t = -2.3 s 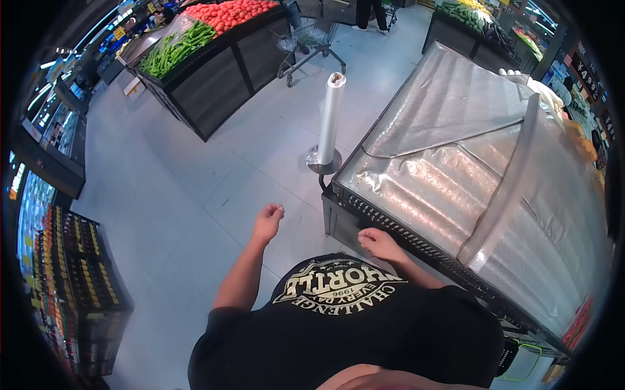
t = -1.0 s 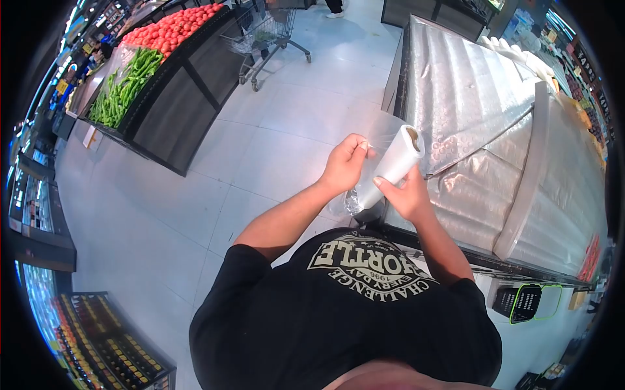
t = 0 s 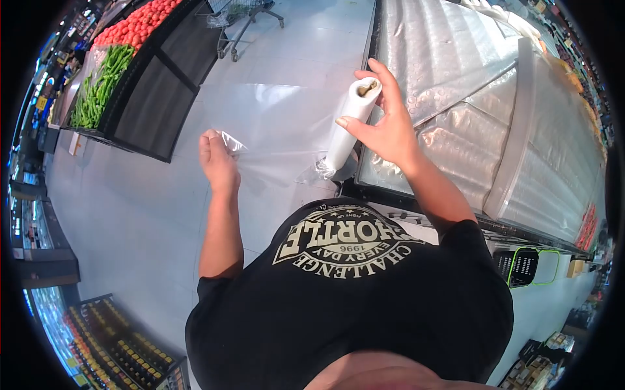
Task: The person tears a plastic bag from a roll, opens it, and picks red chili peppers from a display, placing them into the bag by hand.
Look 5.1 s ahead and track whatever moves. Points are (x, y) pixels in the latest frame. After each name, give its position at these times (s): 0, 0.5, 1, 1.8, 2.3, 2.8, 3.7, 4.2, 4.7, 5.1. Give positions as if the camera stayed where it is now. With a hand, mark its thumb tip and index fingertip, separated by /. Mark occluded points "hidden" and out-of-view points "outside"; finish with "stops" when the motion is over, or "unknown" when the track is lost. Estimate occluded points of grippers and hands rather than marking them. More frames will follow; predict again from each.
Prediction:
clear plastic bag: (273, 127) (233, 137) (212, 148) (231, 118) (268, 143) (264, 160) (271, 176) (275, 165) (275, 164) (274, 155)
roll of plastic bags: (350, 125) (348, 130) (347, 131) (346, 135) (347, 143) (338, 150) stops
left hand: (213, 131)/(221, 135) (138, 171)/(141, 162) (112, 175)/(117, 164) (288, 114)/(266, 69) (295, 108)/(284, 115) (287, 127)/(273, 130) (295, 112)/(294, 122) (299, 100)/(297, 107) (295, 88)/(296, 98) (256, 75)/(260, 84)
right hand: (346, 120)/(372, 64) (345, 108)/(350, 75) (348, 105)/(353, 79) (344, 95)/(348, 90) (329, 104)/(338, 93) (317, 112)/(326, 105) (313, 111)/(322, 105) (318, 108)/(327, 105) (314, 112)/(322, 109) (326, 111)/(329, 107)

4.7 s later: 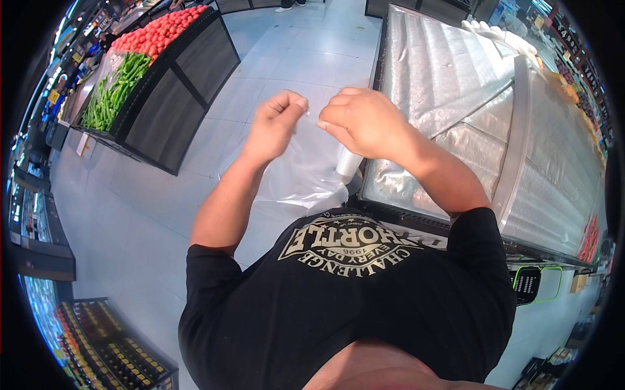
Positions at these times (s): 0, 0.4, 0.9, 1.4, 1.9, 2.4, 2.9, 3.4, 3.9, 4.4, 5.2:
clear plastic bag: (288, 171) (286, 166) (213, 144) (170, 125) (303, 167) (449, 350) (472, 388) (484, 378) (519, 360) (535, 357) (555, 349)
left hand: (308, 104)/(309, 113) (273, 91)/(276, 100) (161, 101)/(165, 106) (138, 142)/(148, 144) (260, 225)/(268, 234) (398, 375)/(391, 378) (506, 364)/(496, 369) (502, 365)/(507, 365) (527, 349)/(526, 352) (550, 350)/(551, 348) (563, 339)/(563, 338)
right hand: (325, 125)/(332, 123) (336, 125)/(338, 122) (340, 124)/(348, 121) (313, 170)/(311, 140) (308, 203)/(315, 161) (407, 288)/(418, 259) outside/(468, 389) (482, 388)/(483, 388) (510, 371)/(509, 371) (515, 373)/(516, 365) (540, 368)/(539, 366)

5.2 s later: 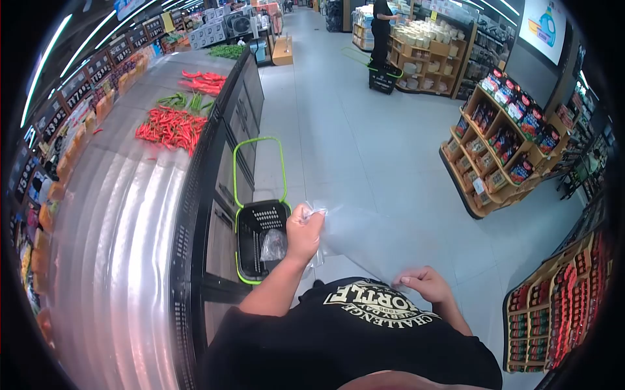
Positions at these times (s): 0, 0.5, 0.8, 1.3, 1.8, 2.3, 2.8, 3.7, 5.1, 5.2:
clear plastic bag: (352, 239) (332, 167) (337, 130) (343, 103) (315, 79) (281, 82) (256, 70) (230, 82) (208, 95) (206, 96)
left hand: (321, 211)/(318, 217) (302, 159)/(302, 162) (298, 131)/(299, 134) (307, 104)/(308, 107) (286, 83)/(287, 86) (259, 78)/(261, 81) (243, 68)/(247, 68) (216, 82)/(214, 83) (211, 106)/(211, 108) (208, 107)/(208, 113)
right hand: (403, 281)/(395, 284) (375, 182)/(377, 191) (369, 127)/(368, 134) (365, 94)/(368, 100) (338, 74)/(340, 77) (312, 20)/(309, 20) (278, 58)/(275, 61) (235, 78)/(228, 83) (199, 89)/(200, 89) (197, 88)/(198, 88)

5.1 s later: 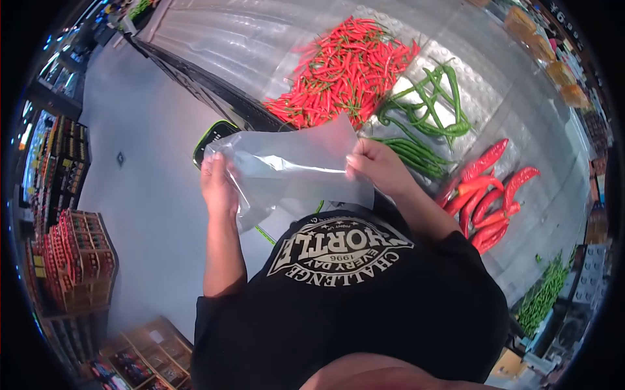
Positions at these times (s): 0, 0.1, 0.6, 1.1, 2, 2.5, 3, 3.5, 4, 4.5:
clear plastic bag: (288, 171) (290, 163) (298, 168) (300, 158) (288, 137) (314, 151) (298, 138) (305, 131) (301, 132) (293, 124)
left hand: (218, 155)/(220, 156) (218, 149)/(214, 146) (279, 141)/(281, 120) (291, 135)/(292, 140) (311, 153)/(311, 157) (279, 136)/(281, 142) (300, 142)/(304, 140) (247, 134)/(253, 128) (268, 124)/(269, 134) (305, 157)/(300, 170)
right hand: (348, 159)/(354, 164) (340, 151)/(346, 157) (300, 165)/(301, 172) (314, 159)/(314, 163) (305, 162)/(320, 156) (328, 129)/(344, 135) (326, 137)/(341, 141) (367, 110)/(363, 114) (321, 161)/(313, 156) (296, 153)/(296, 126)

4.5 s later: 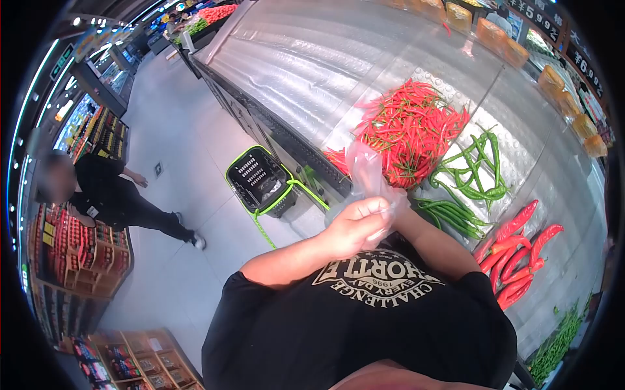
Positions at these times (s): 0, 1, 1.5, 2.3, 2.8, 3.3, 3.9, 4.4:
clear plastic bag: (366, 180) (338, 187) (313, 189) (350, 134) (349, 135) (343, 135) (346, 136) (339, 135)
small red chili pepper: hidden hidden hidden hidden hidden (425, 100) (428, 117) (359, 126)
left hand: (388, 213)/(382, 224) (323, 203)/(321, 216) (276, 189)/(280, 202) (307, 121)/(317, 123) (310, 119)/(319, 124) (306, 118)/(313, 124) (310, 118)/(317, 124) (311, 119)/(317, 124)
right hand: (357, 206)/(359, 180) (333, 190)/(340, 175) (304, 213)/(306, 203) (405, 139)/(407, 127) (418, 115)/(421, 111) (419, 104)/(421, 104) (425, 119)/(420, 113) (366, 136)/(365, 127)

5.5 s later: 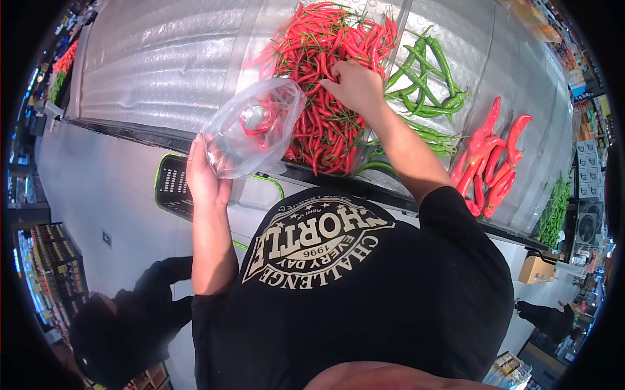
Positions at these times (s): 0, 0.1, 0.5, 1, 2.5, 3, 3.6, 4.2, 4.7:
clear plastic bag: (254, 129) (254, 128) (253, 130) (258, 128) (258, 138) (247, 115) (270, 105) (281, 99) (280, 93)
small red chili pepper: (258, 132) (257, 132) (257, 131) (261, 129) (266, 131) (252, 115) hidden hidden hidden
small red chili pepper: (324, 66) (325, 65) (333, 56) (362, 62) (275, 102) (279, 76) (289, 94) hidden hidden
left hand: (199, 138)/(211, 137) (197, 138)/(209, 135) (211, 144)/(186, 133) (212, 142)/(212, 136) (232, 138)/(218, 123) (205, 105)/(183, 85) (286, 121)/(279, 72) (292, 139)/(293, 121) (286, 82)/(280, 60)
right hand: (326, 82)/(339, 77) (327, 80)/(339, 77) (341, 67)/(347, 70) (373, 76)/(365, 85) (291, 114)/(288, 119) (298, 93)/(294, 94) (328, 82)/(320, 84) (332, 74)/(325, 77) (329, 76)/(324, 82)

